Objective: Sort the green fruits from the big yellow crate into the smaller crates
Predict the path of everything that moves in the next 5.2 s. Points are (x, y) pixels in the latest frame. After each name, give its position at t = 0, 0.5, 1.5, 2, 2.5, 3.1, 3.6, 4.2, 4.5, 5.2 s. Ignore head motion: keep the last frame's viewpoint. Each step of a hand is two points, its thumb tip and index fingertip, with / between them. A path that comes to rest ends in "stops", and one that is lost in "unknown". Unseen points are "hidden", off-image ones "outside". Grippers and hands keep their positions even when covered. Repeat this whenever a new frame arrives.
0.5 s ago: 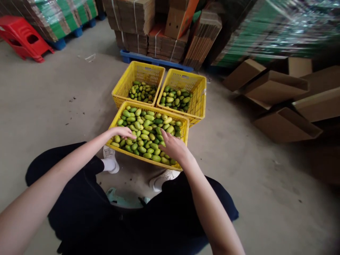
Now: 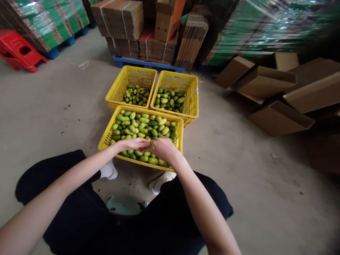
large light-green mango: hidden hidden (150, 109) (153, 99) (143, 100) (141, 107) (137, 107) (144, 106) (137, 104) (135, 101)
small green mango: hidden hidden (165, 110) (179, 104) (163, 105) (151, 106) (146, 110) (153, 109) (155, 105) (160, 118)
left hand: (152, 143)/(148, 148) (147, 123)/(148, 119) (145, 112)/(153, 108) (152, 108)/(158, 98) (144, 113)/(144, 94) (145, 113)/(141, 102) (135, 113)/(139, 102) (142, 103)/(147, 105) (134, 97)/(143, 98) (143, 100)/(138, 101)
right hand: (148, 149)/(153, 147) (168, 154)/(168, 151) (166, 115)/(165, 115) (184, 101)/(164, 108) (159, 105)/(161, 100) (150, 110)/(149, 101) (146, 113)/(144, 105) (155, 99)/(154, 105) (158, 102)/(158, 104) (157, 103)/(157, 112)

